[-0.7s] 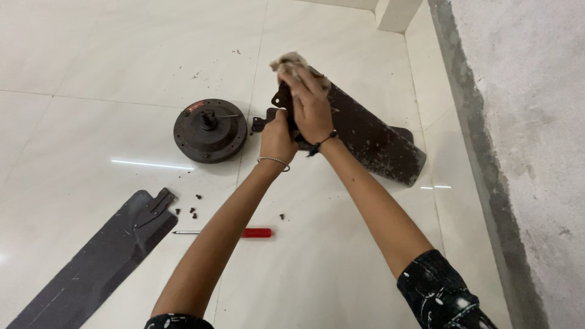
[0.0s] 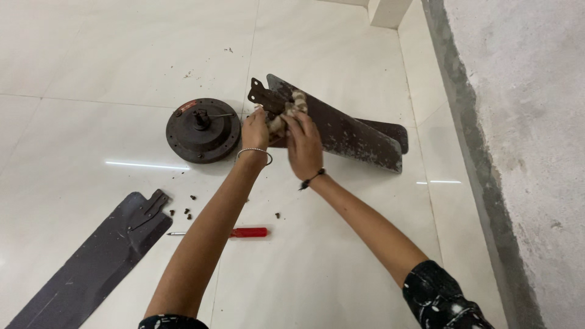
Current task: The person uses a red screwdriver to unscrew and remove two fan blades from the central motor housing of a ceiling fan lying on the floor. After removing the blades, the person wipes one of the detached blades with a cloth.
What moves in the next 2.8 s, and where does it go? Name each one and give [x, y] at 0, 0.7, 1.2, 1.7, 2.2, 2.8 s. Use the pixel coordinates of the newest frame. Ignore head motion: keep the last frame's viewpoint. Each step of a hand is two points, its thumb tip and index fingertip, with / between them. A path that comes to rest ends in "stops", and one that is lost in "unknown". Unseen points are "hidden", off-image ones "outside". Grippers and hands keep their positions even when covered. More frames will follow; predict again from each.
dusty dark brown fan blade: [331, 129] [328, 125] [317, 123] [319, 120] [313, 117] [318, 117]
dirty beige cloth: [288, 111] [308, 129] [362, 135] [358, 140] [318, 135] [329, 125]
left hand: [261, 110]/[272, 114] [264, 121]/[268, 117] [269, 121]/[272, 120] [269, 127]/[265, 115] [261, 127]/[258, 115] [262, 128]/[261, 115]
right hand: [291, 134]/[288, 118] [312, 133]/[309, 117] [377, 124]/[371, 123] [356, 150]/[362, 134] [317, 156]/[312, 142] [332, 142]/[327, 126]

